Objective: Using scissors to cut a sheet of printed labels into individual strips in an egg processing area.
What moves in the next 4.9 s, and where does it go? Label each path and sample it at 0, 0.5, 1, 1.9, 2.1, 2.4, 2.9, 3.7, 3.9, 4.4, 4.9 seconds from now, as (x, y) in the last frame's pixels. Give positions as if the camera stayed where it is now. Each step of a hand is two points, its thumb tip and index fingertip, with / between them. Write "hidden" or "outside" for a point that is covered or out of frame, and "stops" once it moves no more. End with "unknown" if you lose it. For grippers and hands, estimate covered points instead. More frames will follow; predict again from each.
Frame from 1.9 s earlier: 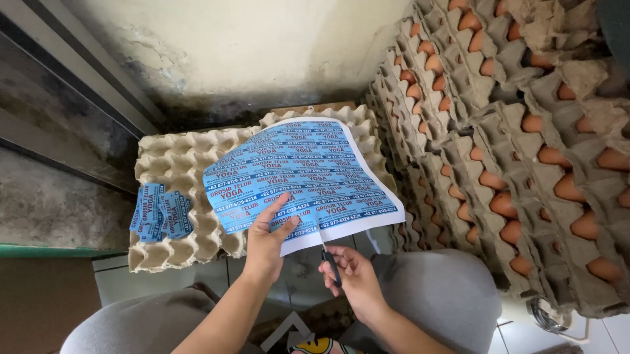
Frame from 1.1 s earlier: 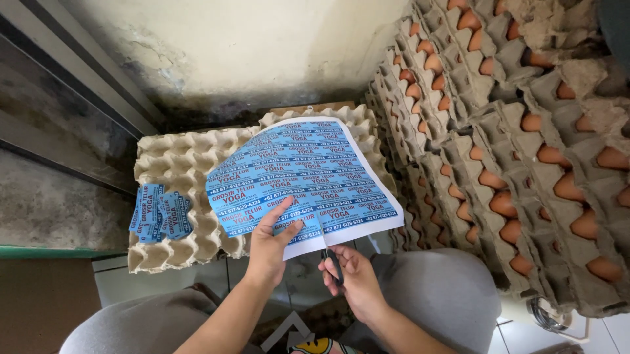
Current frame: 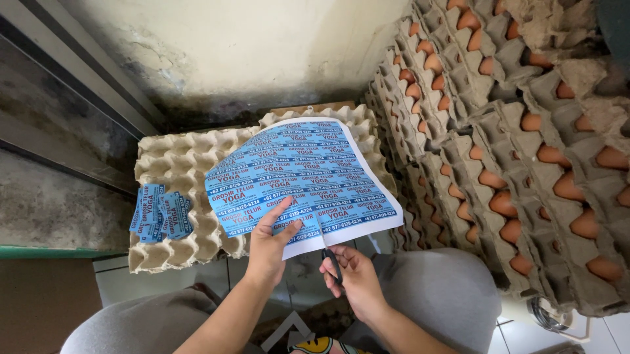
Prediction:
large sheet of blue printed labels: (303, 182) (304, 182) (301, 181) (295, 182) (294, 182) (290, 177) (292, 181) (301, 178) (297, 177) (289, 179) (288, 184)
black-handled scissors: (329, 255) (329, 253) (329, 252) (369, 215) (363, 218) (357, 219) (366, 215) (361, 224) (361, 222) (347, 221) (347, 224)
left hand: (300, 223)/(291, 199) (301, 225)/(293, 200) (302, 223)/(295, 199) (288, 214)/(283, 182) (286, 216)/(282, 183) (274, 210)/(274, 181) (267, 217)/(272, 188) (253, 205)/(276, 188) (286, 219)/(281, 194) (289, 225)/(283, 193) (294, 229)/(290, 198)
right hand: (323, 258)/(322, 261) (324, 254)/(329, 263) (324, 258)/(327, 266) (378, 228)/(364, 213) (373, 231)/(357, 216) (368, 228)/(353, 219) (375, 227)/(359, 214) (371, 238)/(354, 220) (369, 232)/(355, 219) (356, 228)/(344, 221) (356, 232)/(340, 221)

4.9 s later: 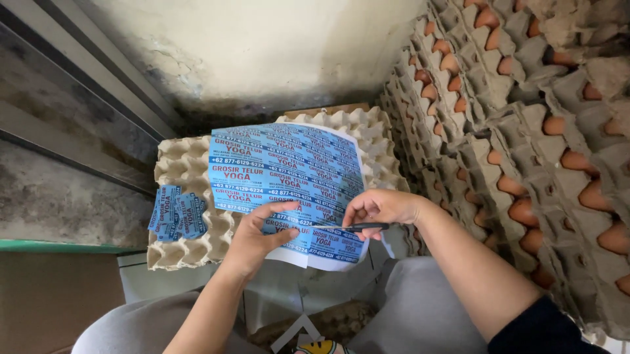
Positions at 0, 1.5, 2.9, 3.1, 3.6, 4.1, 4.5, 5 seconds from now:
black-handled scissors: (352, 228) (347, 230) (343, 233) stops
left hand: (298, 233)/(295, 201) (299, 233)/(297, 202) (301, 238)/(302, 208) (302, 239)/(302, 207) (303, 240)/(304, 208) (303, 240)/(303, 210) (303, 238)/(304, 207) (287, 240)/(288, 217)
right hand: (362, 236)/(346, 225) (358, 242)/(340, 227) (352, 248)/(335, 230) (352, 248)/(335, 230) (349, 248)/(333, 230) (348, 248)/(331, 230) (346, 247)/(332, 230) (344, 242)/(331, 225)

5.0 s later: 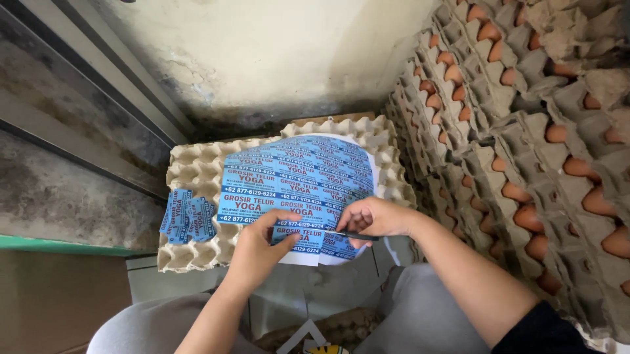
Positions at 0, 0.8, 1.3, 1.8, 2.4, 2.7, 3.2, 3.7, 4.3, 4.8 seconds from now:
left hand: (296, 242)/(297, 220) (301, 246)/(306, 220) (299, 246)/(303, 221) (303, 247)/(308, 221) (304, 249)/(309, 222) (304, 248)/(309, 221) (304, 249)/(309, 223) stops
right hand: (351, 246)/(338, 229) (353, 253)/(341, 231) (352, 254)/(341, 233) (351, 257)/(339, 234) (352, 261)/(339, 235) (349, 260)/(337, 236) (349, 263)/(340, 235) (347, 261)/(339, 234) (345, 259)/(337, 237) (341, 262)/(335, 240)

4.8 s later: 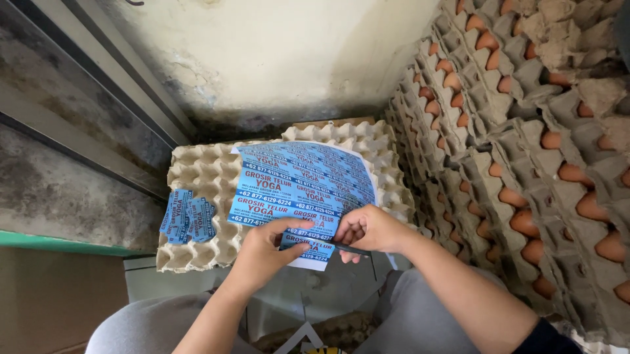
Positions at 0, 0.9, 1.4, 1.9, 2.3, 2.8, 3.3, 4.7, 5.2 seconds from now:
black-handled scissors: (340, 247) (338, 246) (337, 248) (335, 250) (334, 252) (342, 247) (372, 225) (361, 200) (351, 214)
small blue label with white margin: hidden hidden hidden hidden hidden (300, 255) (261, 286) (330, 222) (301, 191)
left hand: (308, 253)/(313, 227) (307, 253)/(312, 226) (309, 255)/(313, 226) (307, 254)/(311, 225) (308, 255)/(312, 226) (301, 254)/(305, 216) (268, 278)/(279, 235) (334, 233)/(312, 195) (311, 212)/(302, 193)
right hand: (340, 264)/(334, 242) (338, 263)/(334, 243) (337, 266)/(335, 242) (334, 265)/(345, 227) (331, 268)/(339, 224) (343, 261)/(345, 223) (369, 239)/(368, 207) (347, 214)/(354, 186) (337, 230)/(348, 208)

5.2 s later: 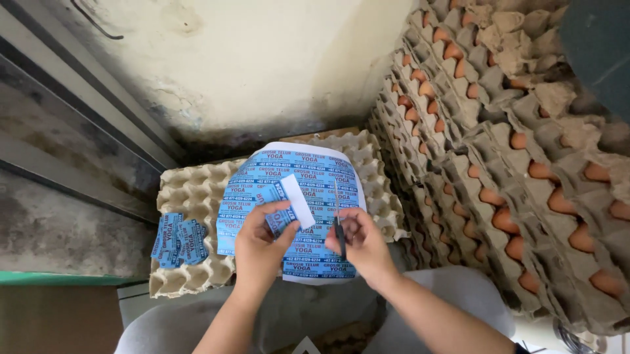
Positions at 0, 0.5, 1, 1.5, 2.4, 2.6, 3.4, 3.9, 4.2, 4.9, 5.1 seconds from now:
black-handled scissors: (338, 224) (317, 250) stops
left hand: (297, 226)/(288, 208) (294, 219)/(286, 200) (298, 221)/(289, 201) (298, 224)/(289, 202) (297, 223)/(289, 203) (297, 224)/(288, 204) (296, 224)/(288, 204) (292, 222)/(283, 202) (285, 217)/(280, 200) (289, 220)/(284, 202) (289, 221)/(284, 201)
right hand: (325, 242)/(335, 219) (313, 268)/(313, 243) (316, 266)/(314, 242) (317, 267)/(312, 244) (316, 268)/(312, 246) stops

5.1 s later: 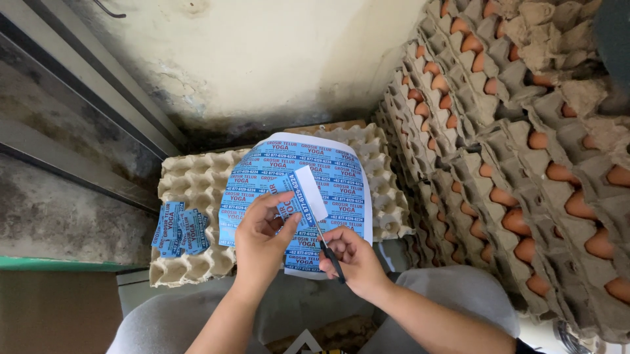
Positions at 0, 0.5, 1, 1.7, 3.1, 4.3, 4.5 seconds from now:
right hand: (319, 262)/(322, 244) (318, 264)/(322, 243) (321, 262)/(326, 238) (326, 256)/(322, 234) (335, 243)/(324, 235) (324, 257)/(323, 238) (324, 256)/(323, 237)

